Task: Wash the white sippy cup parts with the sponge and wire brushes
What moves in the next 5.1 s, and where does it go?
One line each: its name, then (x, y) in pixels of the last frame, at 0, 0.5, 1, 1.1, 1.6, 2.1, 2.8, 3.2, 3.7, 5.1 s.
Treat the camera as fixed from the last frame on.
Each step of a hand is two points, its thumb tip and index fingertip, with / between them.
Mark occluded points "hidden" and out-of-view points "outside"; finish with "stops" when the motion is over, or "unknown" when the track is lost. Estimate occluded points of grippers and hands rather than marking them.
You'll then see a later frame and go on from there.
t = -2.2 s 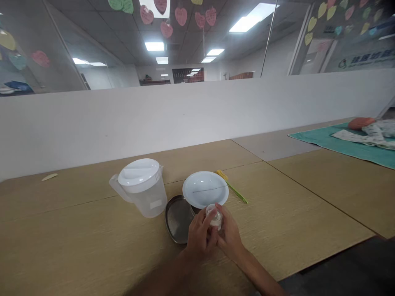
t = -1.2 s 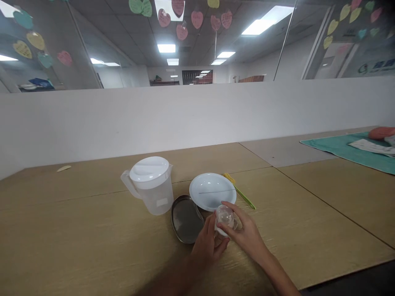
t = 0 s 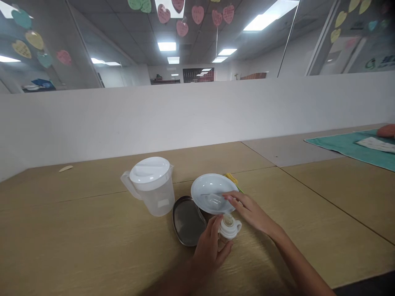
white screw collar ring: (229, 229) (231, 231) (230, 231) (231, 231) (239, 210) (223, 175) (244, 161) (229, 168) (214, 179) (227, 186)
clear silicone nipple: (228, 220) (231, 222) (231, 223) (232, 224) (242, 202) (226, 165) (247, 151) (229, 159) (215, 173) (234, 176)
weighted straw with white disc: hidden hidden hidden hidden (234, 226) (220, 191) (210, 187) hidden hidden hidden
left hand: (228, 243)/(223, 218) (232, 250)/(224, 220) (231, 248)/(225, 221) (231, 249)/(224, 221) (231, 247)/(222, 219) (223, 193)/(215, 179) (212, 190)/(211, 184) (210, 192)/(209, 181) (221, 186)/(218, 180) (233, 196)/(229, 175)
right hand: (228, 199)/(220, 198) (232, 234)/(226, 211) (235, 229)/(232, 219) (234, 225)/(235, 224) (248, 201)/(240, 198) (230, 163)/(227, 160) (250, 149)/(248, 149) (230, 156)/(229, 154) (211, 177)/(206, 167) (228, 179)/(219, 179)

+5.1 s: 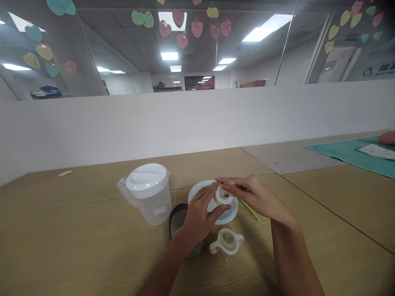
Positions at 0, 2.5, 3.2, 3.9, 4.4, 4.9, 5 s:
translucent pitcher with white lid: (151, 194) (153, 192) (159, 188) (164, 184) (173, 186) (177, 198) (187, 200)
sippy cup body with white handles: (226, 244) (226, 244) (226, 244) (226, 244) (223, 239) stops
white screw collar ring: (223, 195) (205, 209) stops
left hand: (228, 206)/(225, 184) (130, 178)/(130, 175) (149, 176)/(143, 168) (180, 183)/(170, 169) (170, 178)/(162, 164) (199, 197)/(195, 174) (206, 203)/(204, 179)
right hand: (223, 188)/(214, 187) (232, 184)/(232, 185) (229, 185)/(228, 187) (222, 206)/(218, 194) (220, 236)/(212, 230) (219, 234)/(214, 222) (220, 232)/(216, 224)

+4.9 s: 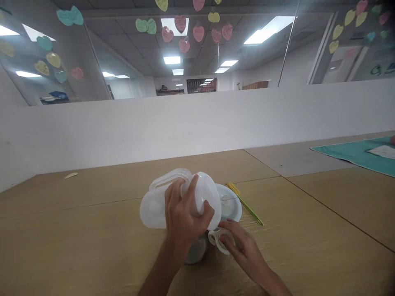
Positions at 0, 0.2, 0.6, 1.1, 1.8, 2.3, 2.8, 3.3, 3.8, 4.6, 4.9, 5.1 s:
translucent pitcher with white lid: (179, 201) (189, 204) (192, 208) (188, 210) (185, 211) (181, 213) (159, 204) (142, 197) stops
sippy cup body with white handles: (225, 243) (224, 246) (229, 252) (227, 250) (226, 247) stops
left hand: (202, 201)/(198, 178) (209, 208)/(206, 183) (212, 215)/(212, 188) (212, 216)/(214, 189) (206, 214)/(207, 189) (205, 214)/(206, 189) unknown
right hand: (222, 240)/(218, 226) (224, 238)/(219, 229) (231, 233)/(227, 225) (227, 238)/(220, 230) (222, 240)/(218, 232) (222, 241)/(220, 229) (234, 221)/(231, 210) (248, 198)/(243, 200) (242, 202)/(240, 204) (248, 210)/(245, 208) (249, 209)/(247, 210) (249, 207)/(248, 210)

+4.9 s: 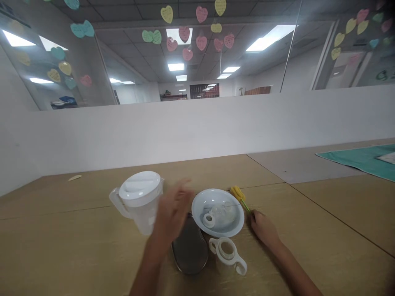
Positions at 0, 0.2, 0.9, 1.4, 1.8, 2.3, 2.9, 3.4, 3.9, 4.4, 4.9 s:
weighted straw with white disc: hidden hidden hidden hidden hidden hidden (213, 202) (210, 200) (209, 195) (209, 187) (206, 190)
yellow sponge brush with green handle: (246, 206) (246, 204) (242, 203) (242, 204) (242, 205) (241, 205) (239, 204) (240, 204) (250, 198) (234, 198) (231, 204)
left hand: (184, 191)/(187, 182) (212, 204)/(213, 204) (213, 217)/(213, 212) (212, 216)/(214, 215) (212, 215)/(213, 217) (211, 218)/(214, 216) (211, 207)/(217, 202) (207, 197)/(216, 193) (213, 193)/(216, 194) (208, 189)/(214, 191) (207, 185)/(210, 185)
right hand: (252, 216)/(250, 218) (252, 215)/(251, 218) (250, 214)/(248, 215) (249, 214)/(246, 214) (249, 214)/(246, 215) (248, 214)/(245, 215) (249, 214)/(245, 215) (247, 212)/(244, 214) (257, 208)/(254, 209) (247, 221)/(242, 210) (247, 224)/(242, 215)

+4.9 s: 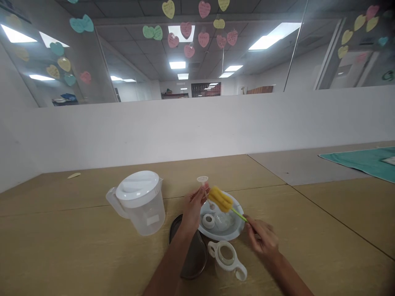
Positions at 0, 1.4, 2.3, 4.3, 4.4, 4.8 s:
weighted straw with white disc: (206, 192) (195, 190) (204, 193) (184, 236) (185, 236) (185, 222)
yellow sponge brush with green handle: (232, 209) (223, 215) (224, 215) (228, 207) stops
left hand: (207, 187)/(210, 187) (195, 183)/(198, 182) (204, 191)/(209, 194) (188, 217)/(189, 218) (190, 215)/(191, 216) (218, 215)/(221, 211)

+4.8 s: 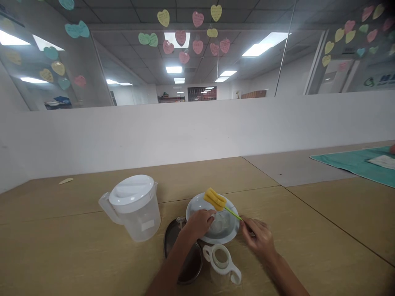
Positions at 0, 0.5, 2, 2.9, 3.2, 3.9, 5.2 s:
white screw collar ring: (207, 227) (210, 229) (208, 231) (208, 230) (207, 229) (206, 230) (210, 214)
left hand: (213, 218)/(217, 214) (221, 228)/(216, 216) (216, 228)/(211, 216) (215, 229)/(210, 217) (212, 233)/(211, 216) (210, 231)/(206, 224) (220, 231)/(218, 214)

